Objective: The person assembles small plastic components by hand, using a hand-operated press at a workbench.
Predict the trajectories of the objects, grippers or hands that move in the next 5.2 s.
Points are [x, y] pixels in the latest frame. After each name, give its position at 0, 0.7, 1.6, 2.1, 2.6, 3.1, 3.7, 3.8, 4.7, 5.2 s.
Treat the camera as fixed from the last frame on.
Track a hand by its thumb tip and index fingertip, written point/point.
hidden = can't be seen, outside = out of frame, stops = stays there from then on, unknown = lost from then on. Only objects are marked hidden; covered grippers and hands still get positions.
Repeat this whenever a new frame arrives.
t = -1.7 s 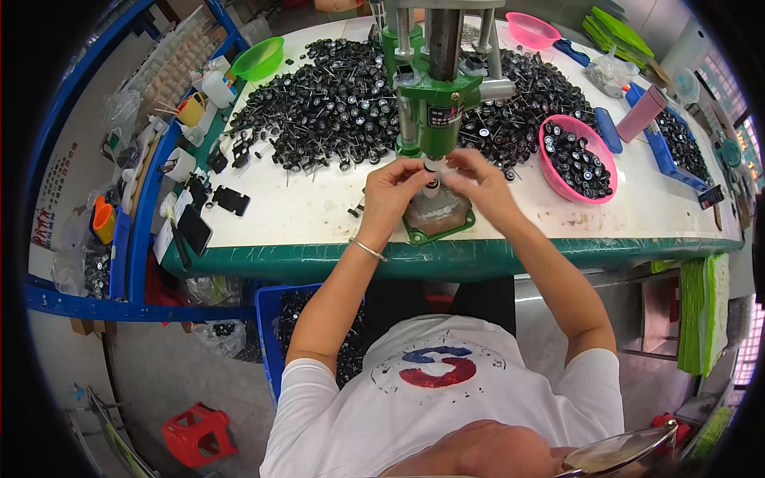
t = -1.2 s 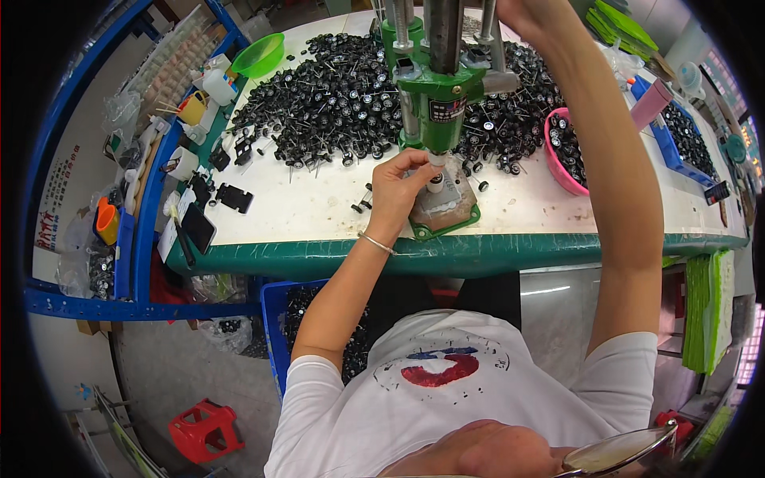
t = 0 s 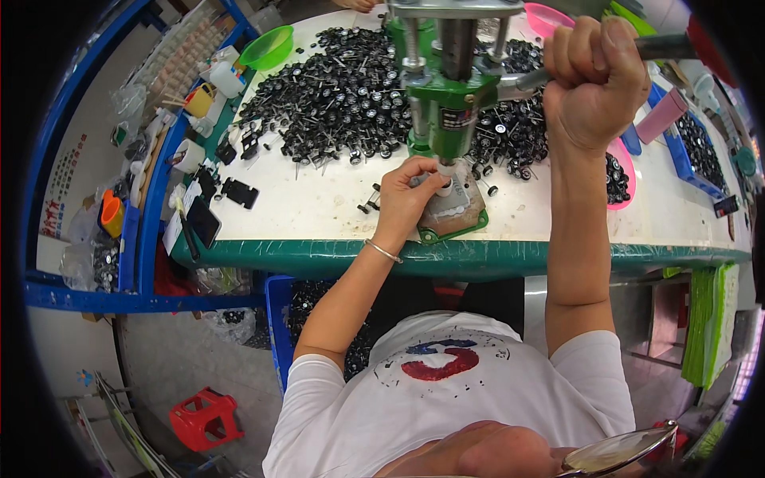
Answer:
metal press lever: [633, 50] [526, 31] [517, 38] [517, 38] [517, 38] [517, 38] [528, 56] [539, 62] [517, 32] [515, 41]
black wheel with axle: [441, 177] [374, 180] [377, 183] [377, 183] hidden hidden hidden hidden hidden hidden
black wheel with axle: hidden hidden [371, 156] [376, 149] [430, 155] [446, 169] [446, 175] [447, 176] [421, 163] hidden
small black wheel: hidden hidden [594, 149] [493, 148] [446, 178] [448, 183] [448, 183] [448, 183] hidden hidden
left hand: [445, 179]/[445, 170] [373, 182]/[368, 182] [369, 157]/[369, 157] [374, 155]/[373, 150] [425, 172]/[423, 165] [451, 170]/[450, 167] [450, 174]/[449, 168] [449, 174]/[448, 168] [418, 166]/[416, 162] [351, 160]/[345, 156]
right hand: [613, 22]/[610, 72] [535, 14]/[532, 15] [599, 161]/[597, 153] [506, 160]/[499, 148] [454, 184]/[450, 169] [544, 50]/[527, 41] outside outside/[590, 15] outside [588, 149]/[590, 138]

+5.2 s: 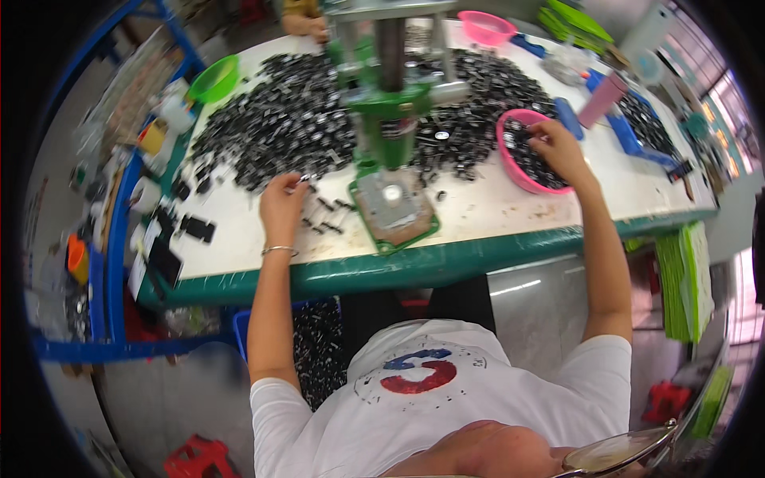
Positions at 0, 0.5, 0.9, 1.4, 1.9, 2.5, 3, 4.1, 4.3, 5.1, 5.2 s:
metal press lever: [445, 50] [445, 50] [445, 50] [445, 50] [445, 50] [445, 50] [445, 50] [468, 55] [514, 49] [451, 44] [459, 42]
black wheel with axle: [304, 179] [297, 179] [303, 177] [334, 173] [347, 174] [371, 178] [378, 177] [402, 182] [396, 187] [312, 215] hidden
small black wheel: hidden hidden hidden [529, 144] [493, 138] [392, 192] [394, 192] [399, 193] [399, 193] hidden hidden
left hand: [303, 184]/[298, 181] [300, 185]/[295, 183] [302, 179]/[299, 182] [338, 179]/[336, 169] [349, 182]/[347, 174] [370, 186]/[372, 180] [377, 186]/[378, 179] [399, 186]/[397, 179] [397, 189]/[395, 182] [316, 211]/[312, 202] [325, 217]/[317, 202]
right hand: [532, 143]/[533, 133] [537, 159]/[535, 151] [532, 151]/[538, 148] [535, 154]/[530, 146] [498, 146]/[490, 137] [410, 199]/[402, 191] [397, 184]/[400, 181] outside [547, 4]/[539, 45] outside/[431, 6] [477, 22]/[465, 23]

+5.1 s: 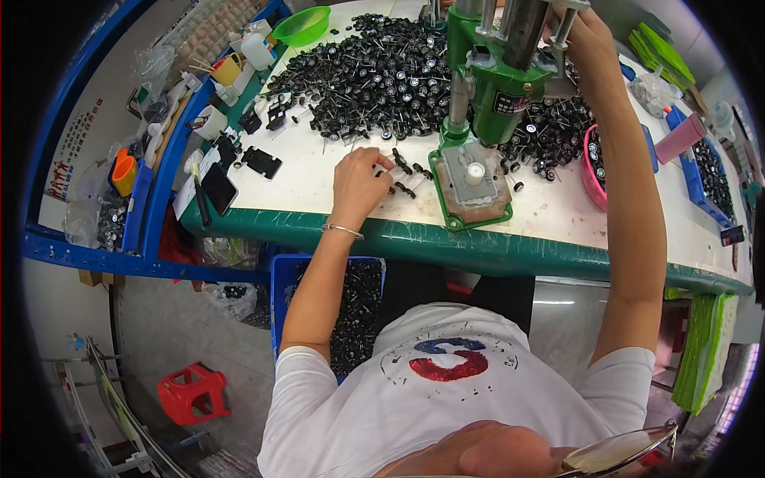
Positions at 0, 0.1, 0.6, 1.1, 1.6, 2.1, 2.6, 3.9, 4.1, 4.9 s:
metal press lever: [562, 42] [566, 42] [561, 47] [561, 47] [561, 47] [561, 47] [561, 47] [578, 53] [606, 66] [558, 31]
bunch of assembled wheel axles: [405, 176] [404, 175] [382, 223] hidden hidden hidden hidden hidden hidden hidden
black wheel with axle: hidden hidden hidden hidden [383, 139] [391, 137] [438, 159] [477, 162] [479, 166] [431, 150]
small black wheel: hidden hidden hidden hidden [621, 176] [596, 151] [476, 170] [479, 174] [479, 174] [433, 162]
left hand: [388, 172]/[385, 162] [396, 180]/[390, 163] [382, 231]/[382, 223] [323, 215]/[321, 209] [380, 143]/[381, 141] [390, 148]/[388, 146] [436, 171]/[435, 165] [481, 164]/[482, 156] [481, 167]/[483, 159] [427, 144]/[425, 143]
right hand: outside/[546, 1] [586, 29]/[573, 26] [638, 178]/[637, 174] [623, 183]/[623, 174] [624, 184]/[621, 172] [597, 160]/[592, 150] [483, 181]/[481, 169] outside [686, 50]/[670, 71] outside

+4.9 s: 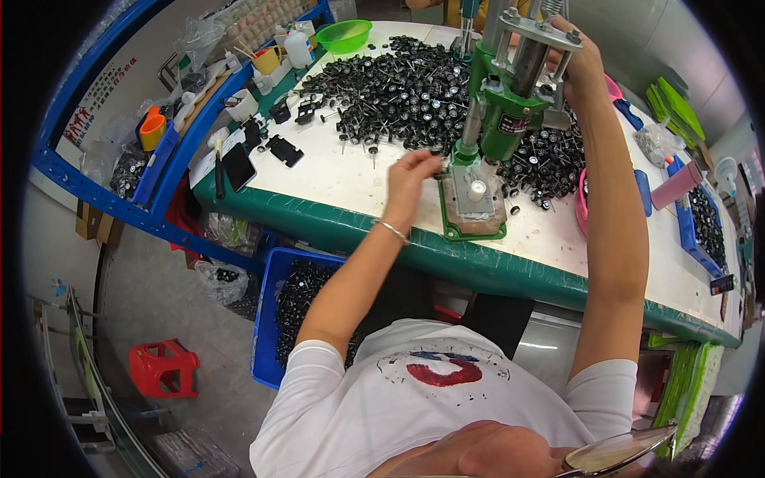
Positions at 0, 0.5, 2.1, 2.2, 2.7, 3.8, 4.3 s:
black wheel with axle: hidden [408, 158] [400, 166] [401, 165] [418, 173] [469, 180] [479, 180]
small black wheel: hidden [607, 194] [504, 188] [490, 183] [475, 188] stops
left hand: [438, 159]/[436, 158] [408, 165]/[403, 161] [402, 174]/[398, 169] [403, 175]/[400, 171] [417, 182]/[415, 179] [462, 188]/[462, 181] [484, 181]/[484, 176]
right hand: [555, 21]/[548, 28] [600, 201]/[602, 193] [491, 194]/[490, 178] [478, 189]/[476, 175] [477, 195]/[474, 183] [478, 180]/[476, 181] [584, 111]/[568, 112]

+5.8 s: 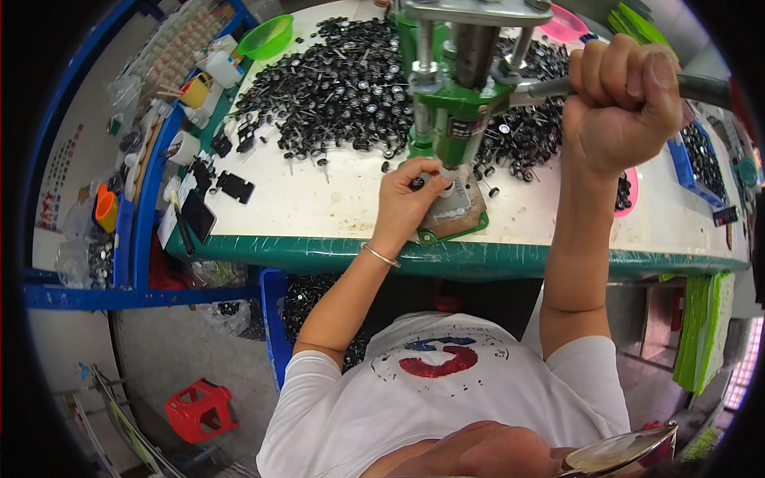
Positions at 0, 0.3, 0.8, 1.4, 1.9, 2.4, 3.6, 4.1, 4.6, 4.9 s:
metal press lever: [639, 86] [548, 36] [534, 40] [534, 40] [534, 40] [534, 40] [558, 65] [552, 67] [592, 63] [639, 81]
black wheel with axle: hidden hidden [325, 161] [368, 145] [411, 160] [442, 167] [448, 174] [447, 177] stops
small black wheel: hidden hidden hidden [600, 148] [448, 182] stops
left hand: [446, 181]/[445, 172] [442, 173]/[441, 153] [328, 164]/[320, 168] [376, 157]/[373, 151] [422, 170]/[420, 150] [449, 176]/[438, 142] [453, 175]/[447, 157] [450, 177]/[447, 161] [448, 180]/[445, 158] [456, 182]/[448, 151]
right hand: [661, 53]/[639, 90] outside [589, 94]/[585, 90] [601, 151]/[604, 150] [455, 193]/[451, 182] [474, 178]/[483, 136] outside outside [662, 23]/[635, 51] [656, 53]/[637, 91]

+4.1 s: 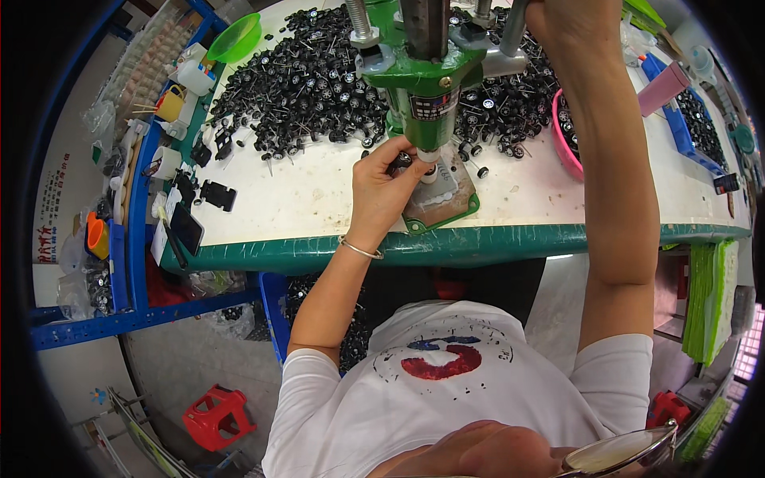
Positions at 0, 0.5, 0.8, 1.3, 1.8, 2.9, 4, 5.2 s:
metal press lever: [518, 24] [568, 3] [635, 32] outside outside outside outside [566, 25]
black wheel with axle: [427, 163] [425, 163] [432, 166] [392, 144] hidden hidden hidden hidden
black wheel with axle: hidden hidden hidden hidden hidden [372, 153] [423, 149] [430, 159]
small black wheel: hidden hidden hidden hidden [603, 138] [444, 161] [430, 168] [432, 170]
left hand: [430, 163]/[425, 145] [429, 165]/[423, 143] [437, 167]/[426, 135] [401, 155]/[398, 139] [290, 285]/[287, 276] [365, 160]/[365, 152] [425, 162]/[425, 151] [434, 164]/[434, 157]

